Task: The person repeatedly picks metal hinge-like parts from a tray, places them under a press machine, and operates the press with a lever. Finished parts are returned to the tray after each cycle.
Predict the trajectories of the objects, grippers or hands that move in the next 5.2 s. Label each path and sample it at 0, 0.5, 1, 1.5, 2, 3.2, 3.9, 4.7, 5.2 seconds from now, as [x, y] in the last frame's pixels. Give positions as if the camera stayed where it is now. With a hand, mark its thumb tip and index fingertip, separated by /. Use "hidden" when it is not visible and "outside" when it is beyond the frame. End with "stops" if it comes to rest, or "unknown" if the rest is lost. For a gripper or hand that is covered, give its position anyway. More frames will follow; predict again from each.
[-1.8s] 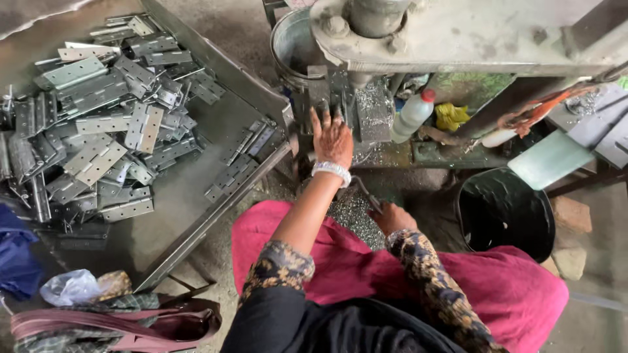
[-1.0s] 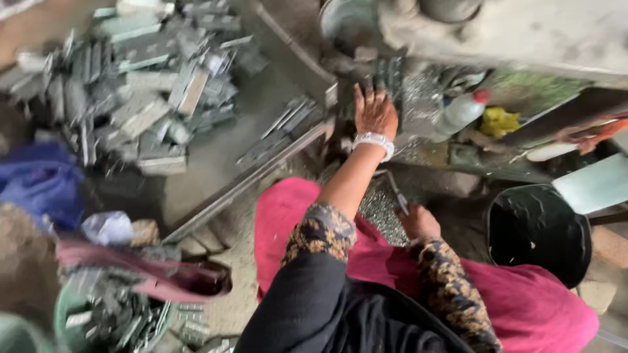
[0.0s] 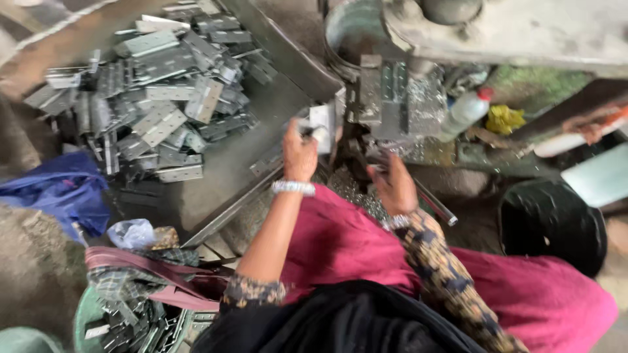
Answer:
bent metal press lever: [428, 198] [416, 175] [409, 175] [412, 188] [407, 193] [417, 169] [413, 177] [405, 175] [405, 182]
steel hinge: [318, 128] [396, 116] [389, 106] [394, 90] [395, 87] [394, 94] [397, 111] [393, 102] [394, 90]
left hand: [320, 135]/[313, 127] [399, 133]/[407, 116] [400, 131]/[388, 114] [399, 119]/[391, 107] [397, 112]/[391, 98] [396, 108]/[392, 88] [406, 132]/[396, 132] [402, 121]/[391, 110] [397, 112]/[388, 100]
right hand: [373, 171]/[381, 154] [418, 171]/[441, 145] [417, 193]/[430, 192] [412, 196]/[426, 198] [406, 205]/[419, 208] [418, 175]/[432, 165] [415, 185]/[431, 178] [414, 195]/[432, 193] [410, 199]/[427, 199]

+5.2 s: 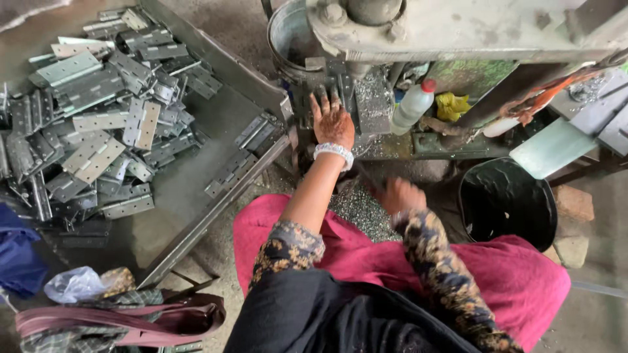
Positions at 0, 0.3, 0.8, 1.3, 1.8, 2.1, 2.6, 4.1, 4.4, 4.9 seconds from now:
bent metal press lever: [366, 179] [366, 178] [367, 183] [361, 174] [371, 177] [373, 178] [368, 189] [371, 165] [377, 169] [369, 171]
steel hinge: [237, 167] [237, 167] [237, 167] [227, 162] [323, 124] [341, 119] [341, 97] [347, 121] [354, 101] [342, 105]
left hand: [347, 112]/[337, 101] [345, 115]/[342, 104] [312, 142]/[313, 123] [247, 165]/[229, 151] [323, 144]/[322, 129] [361, 143]/[349, 126] [349, 129]/[337, 113] [333, 145]/[340, 126] [365, 119]/[367, 104] [353, 129]/[345, 123]
right hand: [372, 195]/[389, 192] [372, 196]/[390, 194] [375, 196]/[393, 181] [374, 177]/[388, 168] [375, 185]/[389, 174] [368, 191]/[387, 180] [367, 201]/[385, 200] [375, 171]/[388, 153] [375, 170]/[390, 156] [374, 178]/[390, 158]

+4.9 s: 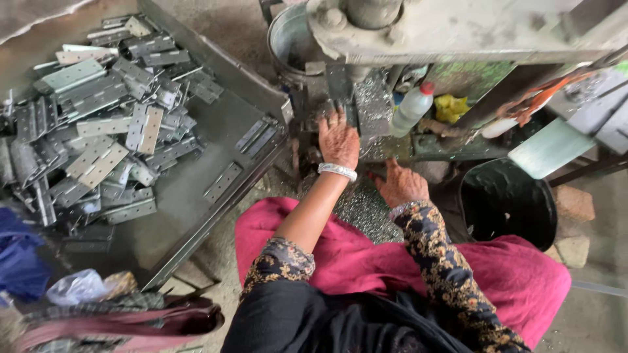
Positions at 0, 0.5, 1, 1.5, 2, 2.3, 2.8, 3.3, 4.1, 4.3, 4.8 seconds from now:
bent metal press lever: [369, 172] [370, 193] [369, 190] [370, 189] [369, 187] [365, 172] [386, 163] [386, 163] [371, 160] [368, 159] [368, 180]
steel hinge: [341, 108] [344, 111] [339, 95] [340, 87] [339, 92] [339, 89] [339, 89] [339, 89] [339, 89] [339, 89] hidden
steel hinge: [223, 182] [223, 182] [223, 182] [223, 182] [223, 182] [219, 169] [288, 158] [331, 159] [337, 122] [336, 118] [341, 100]
left hand: [352, 131]/[345, 126] [350, 133]/[341, 121] [347, 129]/[345, 117] [343, 121]/[339, 114] [340, 122]/[336, 105] [234, 175]/[220, 157] [289, 166]/[287, 151] [328, 172]/[312, 158] [354, 138]/[338, 126] [353, 139]/[340, 131] [349, 128]/[340, 120]
right hand: [373, 179]/[390, 160] [370, 209]/[386, 207] [367, 205]/[382, 203] [368, 203]/[385, 199] [374, 205]/[390, 198] [379, 166]/[391, 155] [335, 183]/[325, 159] [332, 201]/[337, 177] [384, 169]/[387, 166] [384, 168]/[387, 169] [382, 197]/[390, 194]

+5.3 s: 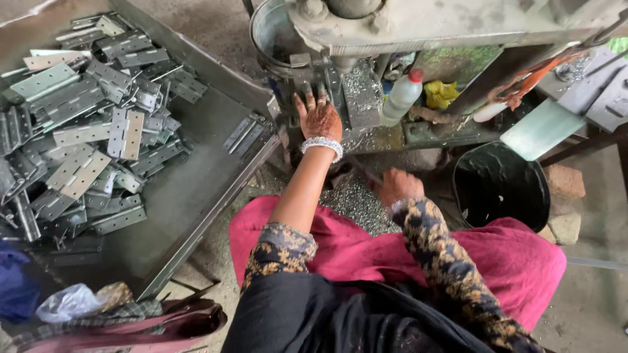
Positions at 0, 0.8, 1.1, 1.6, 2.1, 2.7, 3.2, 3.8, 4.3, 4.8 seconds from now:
bent metal press lever: [365, 174] [362, 165] [364, 159] [361, 156] [362, 168] [364, 184] [364, 183] [354, 161] [356, 158] [360, 174]
steel hinge: [328, 84] [332, 100] [341, 106] [332, 106] [331, 96] [329, 80] [325, 78] stops
steel hinge: [243, 135] [243, 135] [243, 135] [243, 135] [243, 135] [243, 135] [243, 135] [244, 124] [316, 113] [325, 96]
left hand: [333, 113]/[327, 106] [339, 123]/[327, 110] [339, 128]/[342, 111] [339, 134]/[332, 127] [341, 117]/[330, 106] [335, 111]/[328, 95] [335, 104]/[330, 94] [255, 140]/[233, 114] [311, 116]/[310, 114] [339, 122]/[329, 112]
right hand: [372, 189]/[392, 191] [375, 177]/[384, 160] [376, 165]/[380, 158] [376, 165]/[380, 160] [371, 188]/[387, 190] [364, 195]/[381, 198] [364, 198]/[380, 199] [366, 158]/[376, 154] [367, 160]/[380, 154] [369, 182]/[390, 187]

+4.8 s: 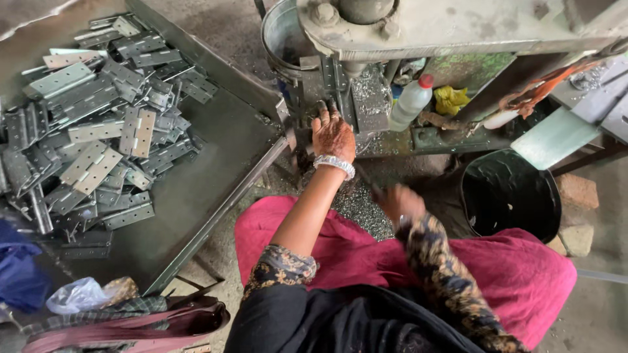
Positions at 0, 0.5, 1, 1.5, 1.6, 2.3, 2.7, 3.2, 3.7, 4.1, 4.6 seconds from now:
bent metal press lever: [366, 179] [371, 185] [370, 184] [370, 172] [372, 175] [378, 152] [370, 163] [372, 182] [371, 181] [372, 182] [371, 172]
steel hinge: [334, 101] [337, 94] [334, 87] [333, 83] [334, 82] [352, 102] [342, 125] [338, 107] [337, 102] [337, 94] [337, 82]
left hand: [346, 126]/[337, 116] [346, 123]/[340, 106] [345, 123]/[341, 113] [342, 114]/[337, 104] [341, 110]/[336, 98] [357, 123]/[361, 107] [352, 141]/[342, 127] [352, 127]/[340, 114] [349, 122]/[340, 114] [343, 117]/[340, 106] [343, 110]/[338, 96]
right hand: [376, 187]/[396, 193] [372, 196]/[386, 195] [371, 197]/[388, 197] [385, 190]/[397, 189] [383, 190]/[396, 189] [377, 153]/[389, 147] [371, 174]/[388, 164] [374, 194]/[391, 195] [375, 192]/[391, 194] [372, 195]/[389, 194] [381, 190]/[399, 186]

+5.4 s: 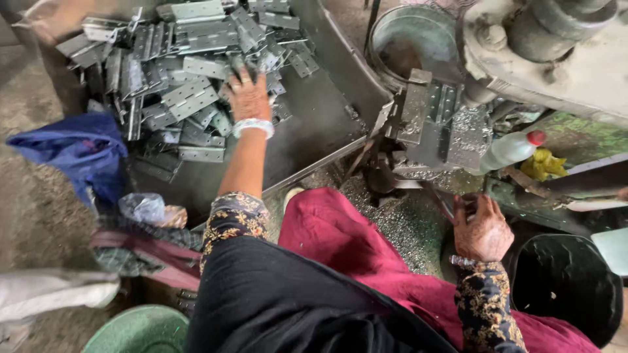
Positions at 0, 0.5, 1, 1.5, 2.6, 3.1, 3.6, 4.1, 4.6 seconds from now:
bent metal press lever: [439, 202] [440, 203] [442, 206] [443, 203] [427, 214] [431, 206] [431, 201] [433, 205] [429, 217]
steel hinge: [245, 81] [318, 123] [428, 142] [440, 146] [444, 107] [443, 106] [441, 150] [439, 141] [436, 135]
steel hinge: hidden [303, 124] [311, 138] stops
left hand: [269, 92]/[260, 68] [325, 120]/[322, 125] [427, 147]/[441, 138] [424, 168]/[435, 151] [428, 145]/[429, 130] [433, 133]/[430, 123] [425, 172]/[423, 152] [439, 159]/[427, 152] [436, 155]/[428, 145]
right hand: [456, 198]/[466, 201] [457, 206]/[466, 206] [455, 207]/[470, 207] [452, 210]/[468, 206] [428, 230]/[443, 238] [432, 225]/[452, 231] [436, 216]/[452, 219] [433, 217]/[449, 219] [423, 232]/[437, 240]

